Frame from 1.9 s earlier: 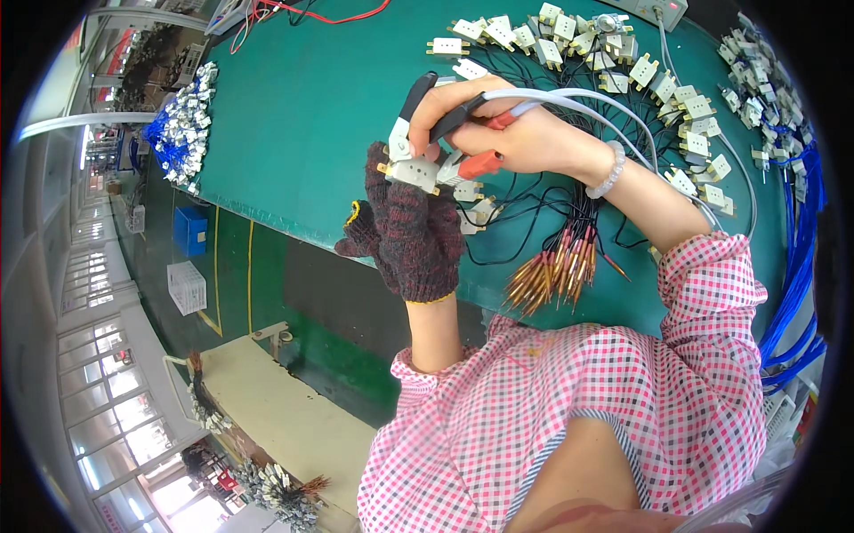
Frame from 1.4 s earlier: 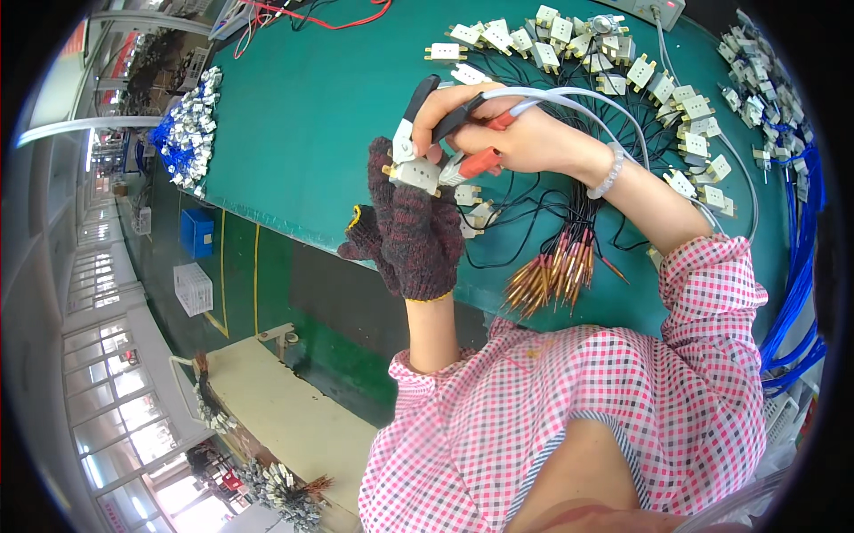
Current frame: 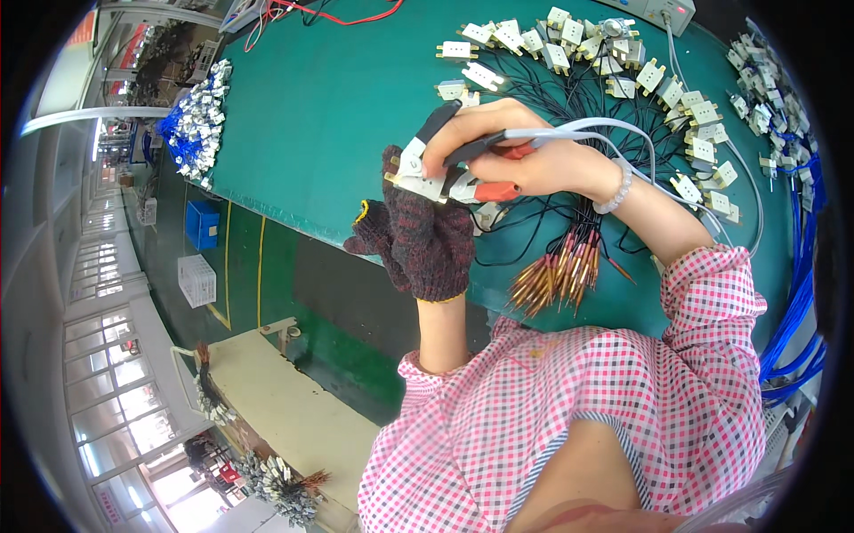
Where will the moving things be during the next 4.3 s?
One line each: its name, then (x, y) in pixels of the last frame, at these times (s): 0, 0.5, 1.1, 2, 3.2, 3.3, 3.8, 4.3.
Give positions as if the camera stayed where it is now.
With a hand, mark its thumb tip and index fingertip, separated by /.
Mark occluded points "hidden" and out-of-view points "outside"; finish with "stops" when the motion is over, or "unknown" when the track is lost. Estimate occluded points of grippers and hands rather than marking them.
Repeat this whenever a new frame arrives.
black and red test clips with grey leads: (456, 160) (454, 160) (475, 127) (522, 90) (517, 100) (515, 106) (511, 121) (515, 133)
white thermostat with black lead: (422, 184) (421, 183) (423, 200) (410, 209) stops
white thermostat with black lead: hidden hidden hidden (469, 107) (504, 144) (506, 148) (511, 151) (517, 158)
left hand: (408, 185)/(401, 145) (412, 186)/(403, 146) (360, 196)/(394, 171) (514, 169)/(495, 140) (507, 167)/(495, 131) (506, 171)/(492, 136) (510, 174)/(493, 137) (512, 177)/(493, 142)
right hand: (474, 163)/(433, 167) (475, 161)/(427, 165) (492, 130)/(446, 125) (518, 85)/(499, 82) (531, 98)/(505, 111) (513, 110)/(487, 126) (517, 126)/(510, 133) (521, 135)/(510, 141)

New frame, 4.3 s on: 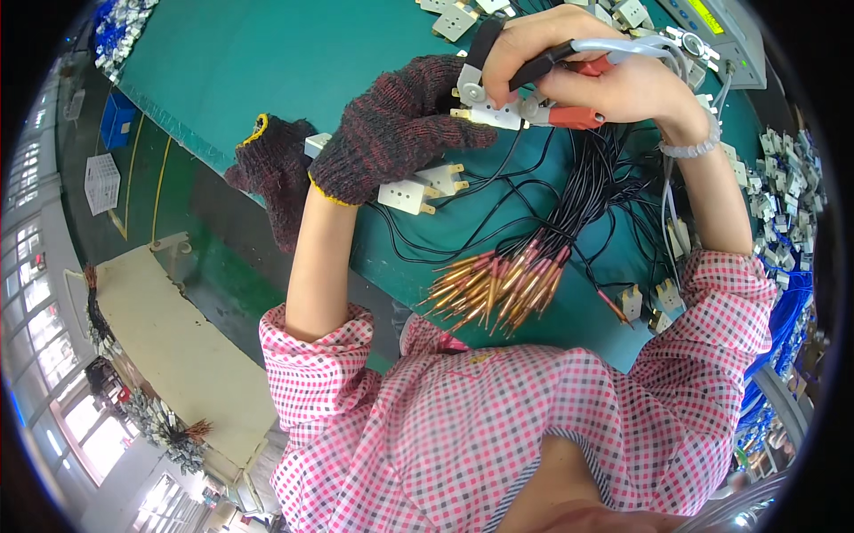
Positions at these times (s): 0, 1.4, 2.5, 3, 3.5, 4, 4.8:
black and red test clips with grey leads: (526, 81) (536, 7) (523, 24) (454, 145) outside outside outside
white thermostat with black lead: hidden (468, 47) (461, 70) (463, 77) (451, 82) stops
white thermostat with black lead: hidden hidden hidden (454, 25) (456, 33) (465, 40) (465, 33)
left hand: (482, 137)/(470, 82) (447, 64)/(446, 27) (435, 73)/(432, 49) (453, 46)/(440, 6) (467, 59)/(458, 13) (470, 60)/(459, 24) (465, 33)/(465, 23)
right hand: (534, 89)/(510, 88) outside (540, 51)/(501, 45) (476, 146)/(444, 151) outside (564, 5)/(523, 5) outside

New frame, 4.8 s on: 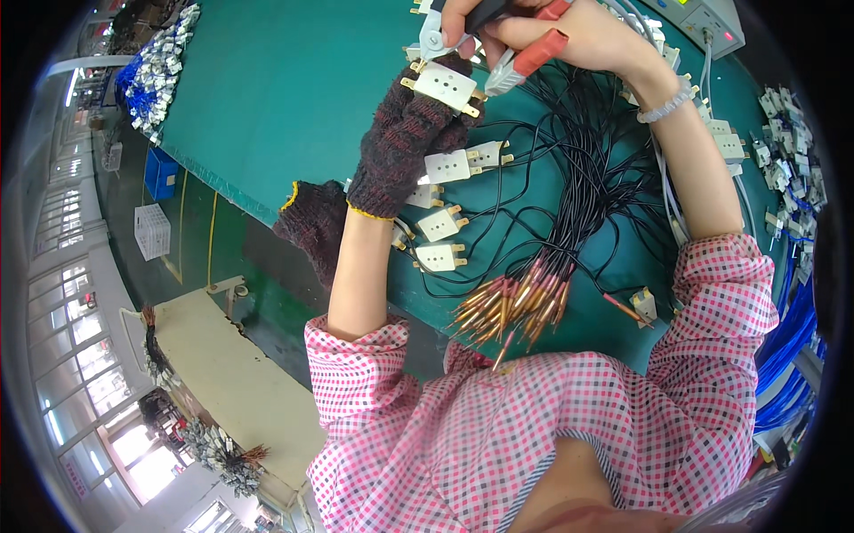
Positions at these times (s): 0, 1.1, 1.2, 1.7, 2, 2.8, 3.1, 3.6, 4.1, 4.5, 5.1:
black and red test clips with grey leads: (491, 29) (443, 114) (436, 126) outside (446, 14) (445, 31) (435, 35) (447, 27) (483, 23) (481, 31) (466, 68)
white thermostat with black lead: (444, 87) hidden hidden (438, 107) stops
white thermostat with black lead: hidden (426, 54) (426, 54) (416, 56) (414, 64) (414, 78) (411, 77) (402, 121) stops
white thermostat with black lead: hidden hidden hidden hidden hidden hidden hidden hidden (451, 61) (453, 66) (446, 84)
left hand: (439, 90)/(445, 75) (393, 96)/(392, 72) (386, 77)/(386, 56) (419, 75)/(403, 41) (409, 81)/(408, 50) (408, 90)/(407, 59) (407, 98)/(403, 60) (445, 73)/(449, 49) (458, 88)/(448, 40) (461, 94)/(450, 38) (427, 49)/(404, 15)
right hand: (501, 36)/(460, 39) (453, 118)/(440, 124) (447, 143)/(429, 148) outside (458, 14)/(431, 20) (457, 38)/(426, 45) (447, 50)/(420, 58) (461, 39)/(431, 46) (495, 29)/(464, 32) (487, 39)/(460, 46) (473, 84)/(453, 88)

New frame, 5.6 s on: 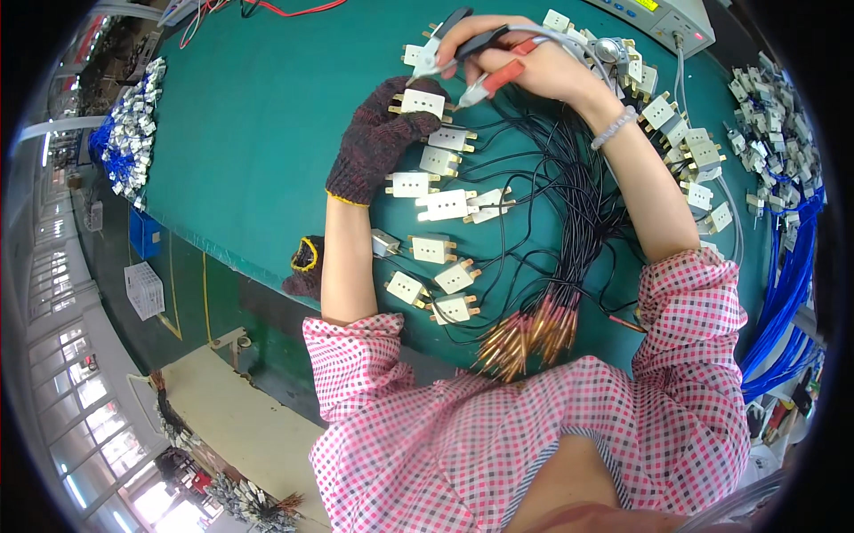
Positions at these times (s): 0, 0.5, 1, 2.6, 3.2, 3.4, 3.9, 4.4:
black and red test clips with grey leads: (470, 56) (458, 82) (460, 81) (452, 76) (448, 85) (410, 178) (463, 54) (467, 58)
white thermostat with black lead: (423, 103) (435, 118) (437, 123) (429, 168) stops
white thermostat with black lead: hidden (416, 56) (416, 56) (419, 107) (420, 118) (416, 199) (408, 147) (408, 147)
white thermostat with black lead: hidden hidden hidden hidden hidden (426, 56) (429, 87) (435, 96)
left hand: (429, 117)/(420, 86) (447, 137)/(442, 97) (448, 142)/(445, 104) (422, 119)/(412, 90) (419, 127)/(411, 92) (412, 76)/(402, 46) (423, 91)/(420, 65) (426, 101)/(431, 73)
right hand: (476, 59)/(443, 60) (471, 87)/(440, 95) (475, 85)/(445, 91) (464, 81)/(431, 83) (457, 92)/(428, 95) (439, 179)/(407, 185) (478, 63)/(447, 63) (477, 67)/(449, 67)

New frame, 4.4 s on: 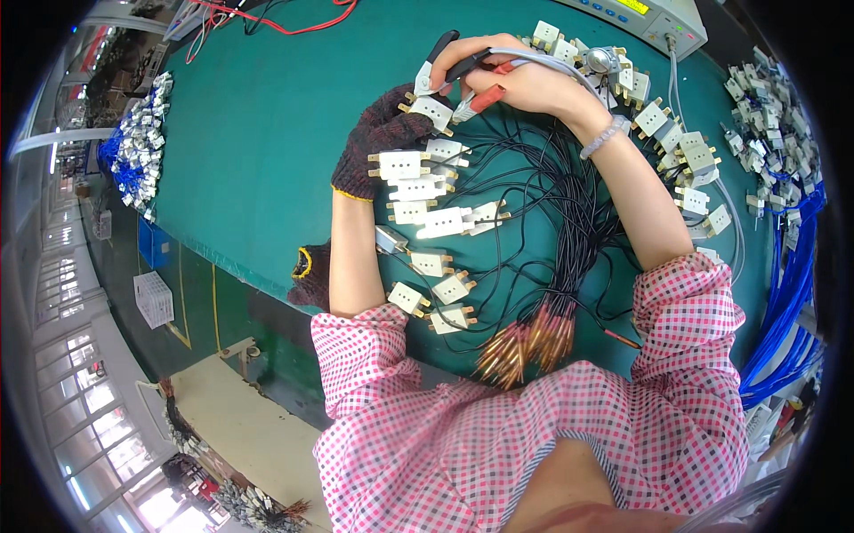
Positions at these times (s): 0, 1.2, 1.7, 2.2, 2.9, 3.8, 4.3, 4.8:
black and red test clips with grey leads: (459, 76) (429, 122) (431, 115) (423, 153) (457, 85) (480, 50) (492, 36) (479, 70)
white thermostat with black lead: (431, 113) (412, 147) (415, 141) (427, 148) (448, 160) stops
white thermostat with black lead: hidden hidden hidden (478, 63) (434, 100) (438, 108) (432, 131) (432, 131)
white thermostat with black lead: hidden hidden hidden hidden hidden (455, 70) (443, 89) (449, 97)
left hand: (423, 118)/(427, 90) (386, 138)/(396, 117) (391, 155)/(399, 119) (431, 69)/(431, 41) (435, 106)/(426, 90) (429, 103)/(426, 80) (436, 99)/(434, 70) (433, 100)/(441, 75)
right hand: (468, 84)/(442, 86) (439, 138)/(412, 137) (441, 123)/(415, 130) (448, 148)/(411, 145) (461, 90)/(438, 84) (475, 57)/(455, 53) (498, 48)/(475, 40) (489, 74)/(465, 72)

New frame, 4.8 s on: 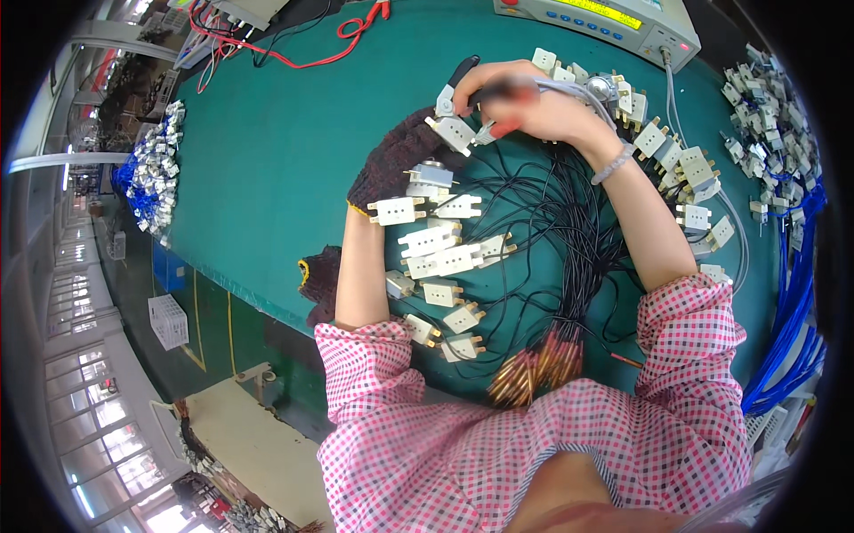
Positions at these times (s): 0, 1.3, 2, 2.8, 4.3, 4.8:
black and red test clips with grey leads: (480, 105) (499, 70) (484, 81) (476, 83) (521, 106) (500, 103)
white thermostat with black lead: hidden (487, 82) (447, 94) (446, 99) (432, 184) (432, 184)
left hand: (438, 136)/(445, 109) (451, 95)/(461, 86) (451, 111)/(468, 104) (418, 93)/(451, 107) (472, 154)/(481, 130) (454, 149)/(464, 124)
right hand: (490, 109)/(468, 109) (498, 64)/(483, 62) (482, 85)/(460, 75) (479, 88)/(459, 83) (530, 120)/(524, 122) (504, 114)/(487, 116)

